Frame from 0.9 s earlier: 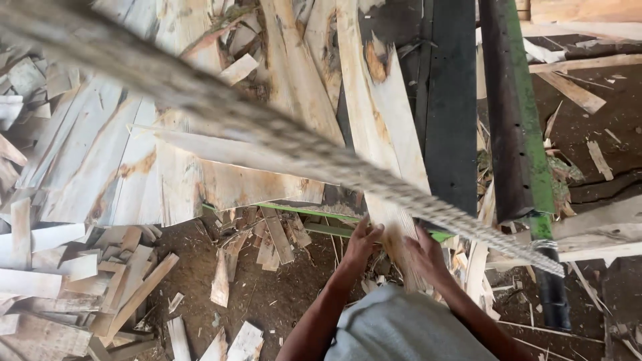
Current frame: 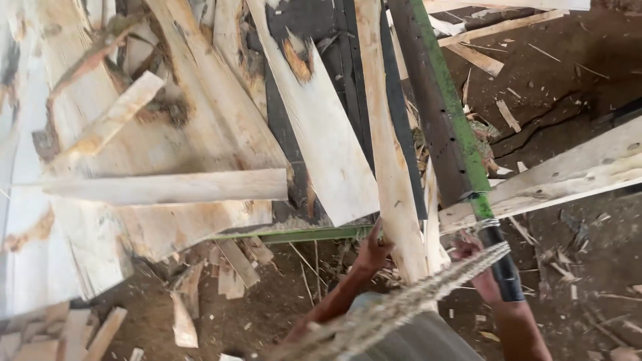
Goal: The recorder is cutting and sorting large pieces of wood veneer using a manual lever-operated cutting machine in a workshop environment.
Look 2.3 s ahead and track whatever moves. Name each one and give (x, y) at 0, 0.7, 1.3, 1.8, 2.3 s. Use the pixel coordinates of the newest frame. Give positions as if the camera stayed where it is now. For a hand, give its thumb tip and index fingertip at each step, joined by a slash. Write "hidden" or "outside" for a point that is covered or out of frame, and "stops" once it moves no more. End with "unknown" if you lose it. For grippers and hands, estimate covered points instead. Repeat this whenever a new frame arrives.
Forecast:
long narrow veneer strip: (391, 155) (403, 159) (405, 154) (407, 156) (404, 152)
green cutter blade lever with black handle: (450, 125) (466, 132) (460, 129) (456, 136) (447, 138)
left hand: (394, 246)/(379, 217) (406, 240)/(391, 210) (404, 235)/(393, 206) (404, 235)/(392, 206) (404, 218)/(391, 191)
right hand: (487, 243)/(468, 235) (481, 273)/(483, 239) (483, 259)/(485, 235) (471, 261)/(474, 243) (466, 261)/(473, 245)

